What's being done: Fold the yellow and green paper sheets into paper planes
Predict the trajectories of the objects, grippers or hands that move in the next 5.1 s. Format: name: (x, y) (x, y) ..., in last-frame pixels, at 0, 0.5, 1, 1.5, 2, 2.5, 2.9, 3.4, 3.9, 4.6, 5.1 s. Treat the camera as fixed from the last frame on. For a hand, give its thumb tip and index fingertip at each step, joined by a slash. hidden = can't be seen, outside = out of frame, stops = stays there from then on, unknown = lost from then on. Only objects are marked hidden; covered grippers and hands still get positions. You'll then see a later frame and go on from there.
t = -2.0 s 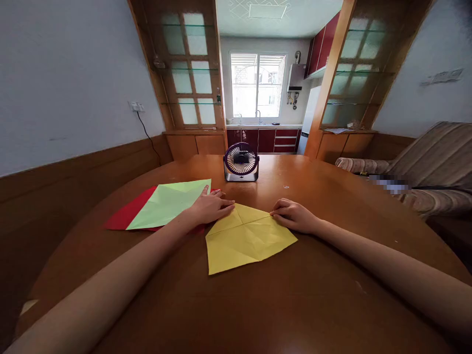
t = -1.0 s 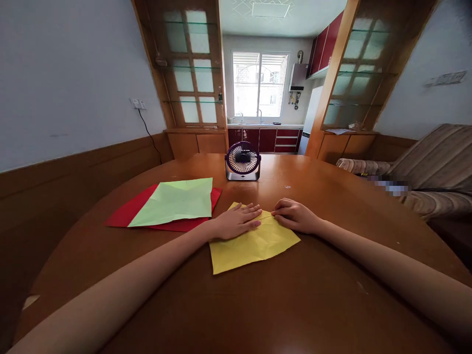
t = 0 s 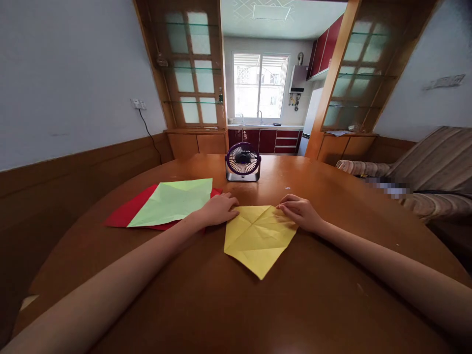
yellow paper sheet: (260, 236) (261, 217) (259, 218) (257, 213) (256, 214) (254, 207) (255, 209) (253, 210) (260, 208) (264, 206) (259, 207)
left hand: (239, 210)/(238, 208) (244, 215)/(231, 220) (247, 217)/(253, 211) (245, 222)/(243, 212) (242, 236)/(245, 221) (239, 224)/(239, 228) (236, 218)/(234, 220) (234, 221)/(233, 214) (254, 218)/(259, 214) (259, 215)/(261, 204) (253, 215)/(254, 204)
right hand: (281, 207)/(276, 212) (271, 228)/(269, 227) (279, 221)/(267, 217) (279, 230)/(268, 223) (282, 225)/(272, 223) (281, 217)/(277, 219) (279, 212)/(276, 212) (278, 214)/(275, 208) (278, 216)/(270, 216) (276, 227)/(263, 224) (276, 228)/(261, 223)

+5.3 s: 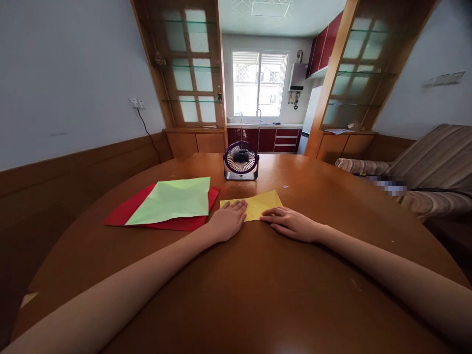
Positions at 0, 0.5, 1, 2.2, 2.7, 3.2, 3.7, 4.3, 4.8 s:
yellow paper sheet: (255, 206) (251, 207) (250, 209) (254, 207) (255, 218) (261, 222) stops
left hand: (245, 215)/(248, 205) (227, 217)/(230, 219) (221, 208)/(227, 206) (253, 234)/(257, 220) (248, 226)/(250, 228) (259, 221)/(264, 214) (267, 233)/(265, 210) (269, 237)/(263, 208) (266, 239)/(264, 212)
right hand: (272, 226)/(259, 221) (273, 226)/(261, 222) (275, 222)/(267, 223) (288, 209)/(285, 214) (275, 221)/(269, 221) (276, 221)/(274, 224) (282, 223)/(285, 227) (283, 219)/(281, 221) (278, 229)/(272, 228)

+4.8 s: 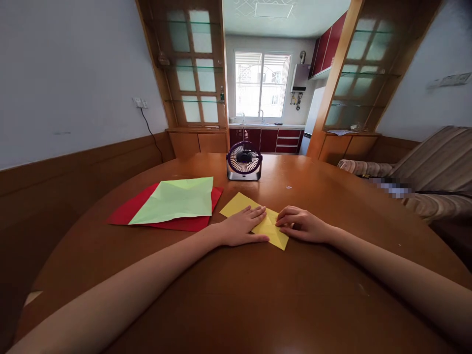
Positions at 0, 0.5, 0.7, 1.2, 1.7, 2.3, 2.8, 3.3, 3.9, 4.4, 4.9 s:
yellow paper sheet: (265, 223) (263, 217) (261, 216) (258, 214) (256, 215) (259, 219) (263, 223) stops
left hand: (270, 240)/(267, 213) (261, 237)/(262, 228) (261, 235)/(261, 228) (261, 234)/(261, 231) (255, 234)/(258, 237) (253, 233)/(261, 234) (259, 228)/(269, 219) (259, 234)/(268, 218) (259, 233)/(266, 218) (260, 231)/(264, 212) (260, 232)/(263, 212)
right hand: (283, 230)/(276, 229) (283, 230)/(276, 229) (283, 233)/(274, 228) (283, 237)/(266, 230) (285, 232)/(272, 231) (284, 238)/(272, 230) (285, 240)/(272, 237) (280, 226)/(275, 233) (275, 219)/(278, 228) (274, 219)/(272, 224) (273, 219)/(271, 209)

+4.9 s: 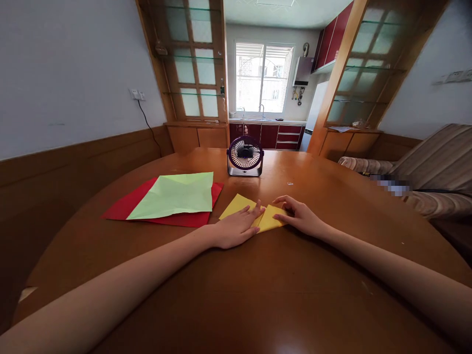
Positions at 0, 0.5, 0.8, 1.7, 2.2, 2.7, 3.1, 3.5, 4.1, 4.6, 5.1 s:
left hand: (262, 229)/(265, 208) (262, 229)/(265, 209) (262, 228)/(266, 208) (261, 228)/(267, 213) (260, 226)/(267, 213) (263, 221)/(267, 215) (266, 222)/(267, 219) (267, 224)/(264, 219) (260, 235)/(268, 218) (259, 235)/(268, 227) (264, 229)/(266, 233)
right hand: (275, 216)/(273, 205) (274, 216)/(272, 212) (273, 216)/(268, 214) stops

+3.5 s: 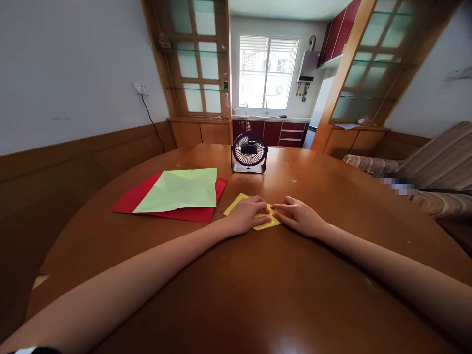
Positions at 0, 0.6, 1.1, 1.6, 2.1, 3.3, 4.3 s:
left hand: (272, 220)/(269, 216) (265, 231)/(272, 214) (264, 231)/(273, 223) (269, 225)/(270, 229) (276, 223)/(275, 223) (271, 229)/(280, 218) (270, 231)/(279, 217)
right hand: (275, 214)/(270, 210) (276, 214)/(270, 209) (276, 214)/(270, 211) (277, 213)/(271, 211) (281, 210)/(275, 210) (287, 231)/(272, 229) (290, 228)/(282, 231)

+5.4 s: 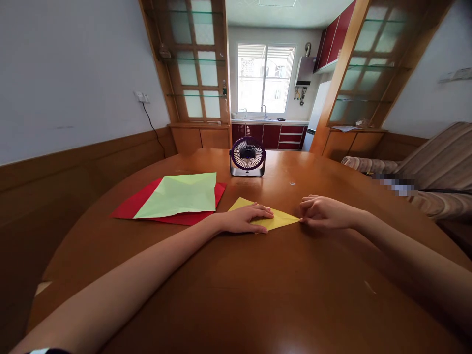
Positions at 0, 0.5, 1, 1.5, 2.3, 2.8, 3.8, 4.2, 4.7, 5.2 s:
left hand: (269, 234)/(279, 221) (270, 234)/(278, 221) (278, 232)/(272, 223) (289, 227)/(272, 220) (267, 236)/(270, 227) (255, 218)/(259, 224) (269, 226)/(269, 216) (273, 232)/(273, 212) (275, 238)/(266, 206) (270, 234)/(265, 224)
right hand: (304, 223)/(316, 230) (303, 215)/(304, 224) (298, 218)/(297, 228) (298, 218)/(297, 227) (299, 217)/(297, 226) (298, 216)/(288, 218) (293, 226)/(281, 224) (288, 214)/(277, 208) (271, 219)/(267, 202) (272, 221)/(269, 204)

